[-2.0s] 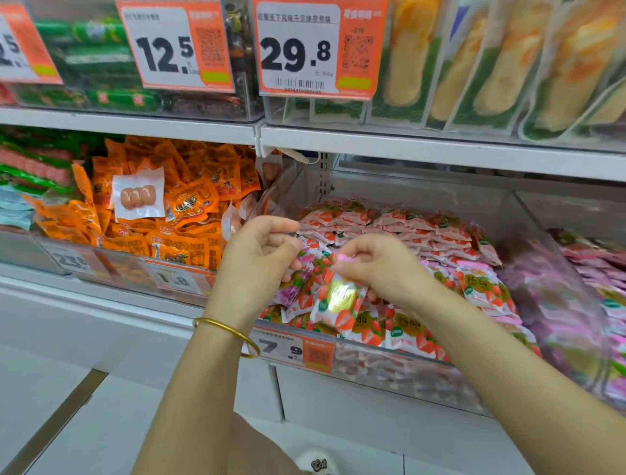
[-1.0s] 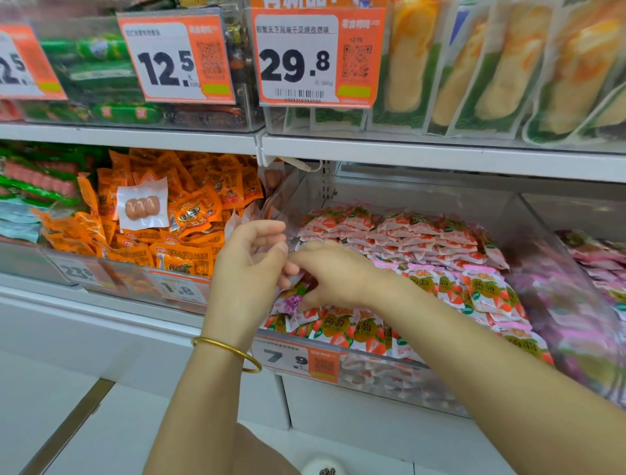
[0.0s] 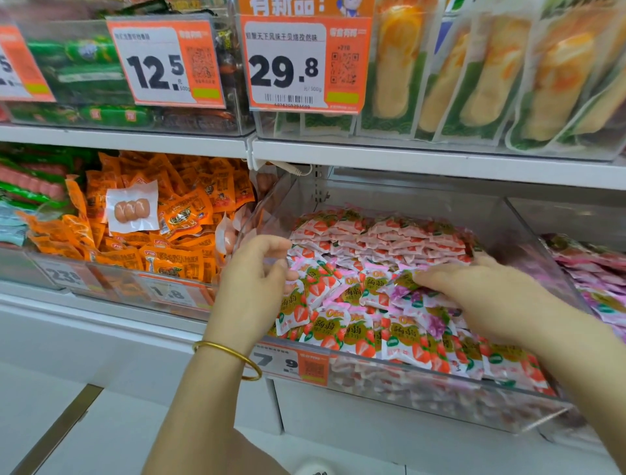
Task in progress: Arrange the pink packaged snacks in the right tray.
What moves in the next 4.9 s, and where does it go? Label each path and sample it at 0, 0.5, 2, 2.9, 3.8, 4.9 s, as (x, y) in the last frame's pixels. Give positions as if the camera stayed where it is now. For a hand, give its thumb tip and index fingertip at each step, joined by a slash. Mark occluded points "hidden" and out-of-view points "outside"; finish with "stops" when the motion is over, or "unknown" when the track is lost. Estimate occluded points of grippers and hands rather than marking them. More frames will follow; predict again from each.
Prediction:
bunch of pink grape jelly packets: hidden hidden hidden (415, 285) outside outside
left hand: (278, 254)/(291, 238) (260, 244)/(275, 226) (269, 242)/(282, 226) (326, 245)/(342, 232) (519, 273)/(511, 238) outside
right hand: (460, 298)/(407, 273) (282, 277)/(317, 263) (355, 258)/(351, 247) (407, 288)/(399, 279) (514, 246)/(521, 200) outside

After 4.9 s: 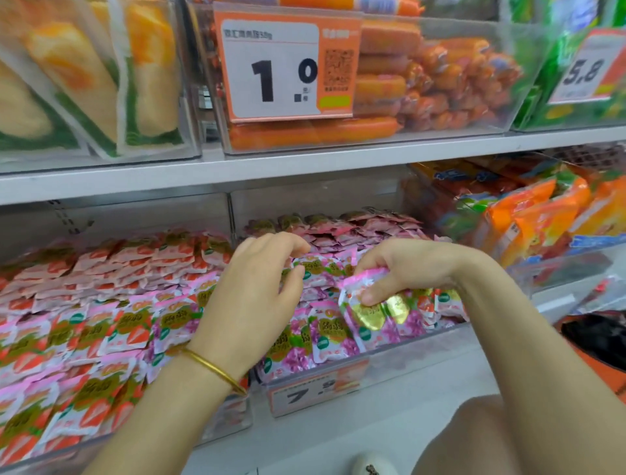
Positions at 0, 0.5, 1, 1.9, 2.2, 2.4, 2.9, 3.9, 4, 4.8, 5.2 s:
bunch of pink grape jelly packets: (379, 309) (385, 291) (336, 265) (372, 255) (353, 260) (353, 260) (353, 260) (353, 260) (353, 260) hidden hidden
bunch of pink strawberry jelly packets: hidden hidden (385, 290) (385, 290) (386, 283) (385, 281) (377, 285) (379, 279) (387, 253) outside outside
left hand: (300, 263)/(311, 248) (298, 261)/(311, 247) (251, 257)/(267, 241) (314, 256)/(327, 246) (314, 256)/(325, 246) (315, 255)/(326, 244) (310, 251)/(323, 241) (306, 245)/(321, 234) (304, 239)/(320, 224) outside outside
right hand: (357, 301)/(359, 294) (353, 277)/(352, 270) (311, 245)/(326, 238) (364, 285)/(363, 247) (386, 273)/(389, 254) (364, 247)/(378, 254) (347, 264)/(365, 258) (366, 272)/(374, 256) (377, 247)/(387, 243) (16, 294)/(8, 290) outside

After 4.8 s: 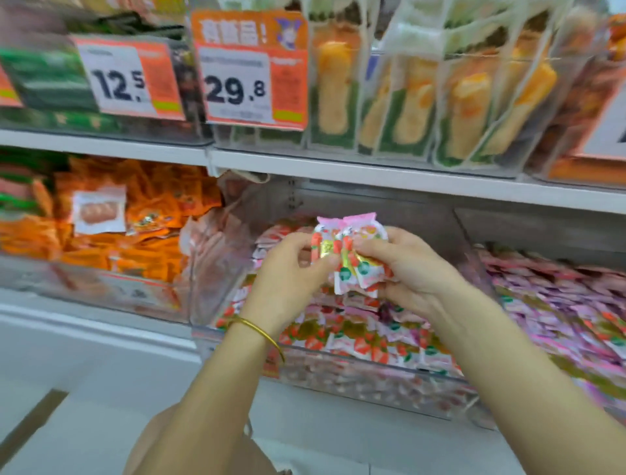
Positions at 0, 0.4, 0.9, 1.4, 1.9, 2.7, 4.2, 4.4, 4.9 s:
bunch of pink strawberry jelly packets: (348, 253) (276, 278) (284, 293) (268, 294) (271, 290) (281, 278) hidden hidden hidden
bunch of pink grape jelly packets: hidden hidden hidden hidden hidden hidden (403, 291) (410, 266) (459, 263)
left hand: (341, 256)/(340, 247) (236, 255)/(247, 234) (225, 277)/(253, 259) (214, 270)/(243, 249) (228, 273)/(252, 252) (247, 297)/(271, 274) (364, 277)/(368, 262) (403, 259)/(414, 275) (454, 269)/(454, 250)
right hand: (349, 244)/(345, 240) (268, 269)/(272, 267) (271, 282)/(284, 272) (249, 286)/(265, 271) (265, 282)/(282, 285) (289, 307)/(288, 289) (410, 290)/(414, 283) (415, 273)/(406, 247) (476, 253)/(471, 239)

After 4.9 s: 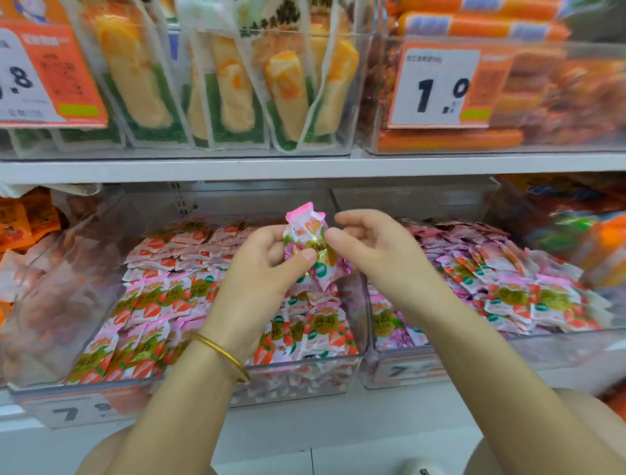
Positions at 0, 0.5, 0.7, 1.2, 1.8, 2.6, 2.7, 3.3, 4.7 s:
bunch of pink grape jelly packets: (312, 246) (467, 252) (442, 261) (444, 257) (433, 265) hidden hidden hidden hidden
left hand: (312, 251)/(311, 232) (392, 245)/(400, 223) (389, 244)/(401, 226) (384, 236)/(403, 218) (278, 230)/(301, 219) (328, 325)/(319, 278) (326, 325)/(315, 280) (343, 322)/(332, 293) (478, 265)/(482, 263)
right hand: (327, 233)/(326, 219) (464, 236)/(472, 236) (442, 247)/(454, 248) (440, 242)/(455, 237) (446, 252)/(424, 243) (358, 241)/(337, 230) (360, 243)/(337, 231) (384, 240)/(366, 230) (511, 268)/(498, 266)

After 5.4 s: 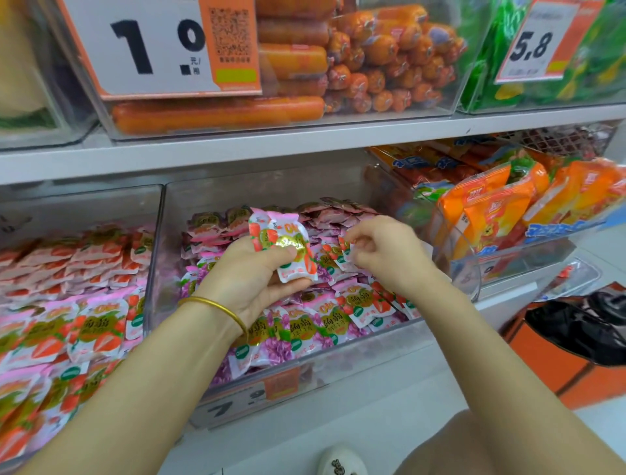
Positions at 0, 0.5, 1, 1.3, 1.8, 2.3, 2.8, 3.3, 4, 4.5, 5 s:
pink strawberry jelly packets: (283, 246) (285, 253) (277, 254) (88, 297) (88, 289) hidden hidden hidden hidden hidden hidden
pink strawberry jelly packets: (339, 257) (346, 246) (336, 219) (213, 213) (88, 245) (102, 244) (95, 250) outside (30, 333) hidden hidden
left hand: (300, 251)/(302, 242) (300, 261)/(303, 250) (292, 261)/(298, 246) (120, 308)/(133, 286) (117, 286)/(68, 278) (114, 343)/(135, 291) (112, 324)/(125, 273) outside outside/(6, 317) (124, 280)/(150, 252) (290, 259)/(301, 249)
right hand: (358, 251)/(346, 238) (352, 247)/(356, 246) (359, 217)/(355, 233) (249, 205)/(243, 219) (111, 229)/(111, 241) (123, 226)/(122, 238) (115, 231)/(118, 245) (16, 329)/outside (18, 346)/(26, 316) (265, 257)/(244, 252) (358, 243)/(375, 233)

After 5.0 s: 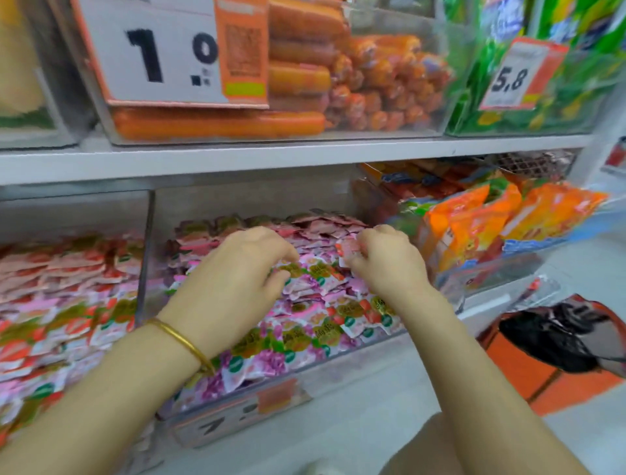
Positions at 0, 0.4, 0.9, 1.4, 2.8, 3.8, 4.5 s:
pink strawberry jelly packets: (348, 252) (347, 250) (343, 227) (255, 269) (154, 285) outside outside
pink strawberry jelly packets: hidden hidden hidden hidden (244, 250) outside outside
left hand: (286, 269)/(296, 260) (283, 285)/(300, 277) (283, 267)/(296, 248) (264, 251)/(260, 249) (163, 275)/(166, 248) outside outside
right hand: (348, 254)/(365, 245) (343, 252)/(363, 242) (357, 232)/(350, 245) (310, 259)/(300, 253) (255, 231)/(245, 242) outside outside

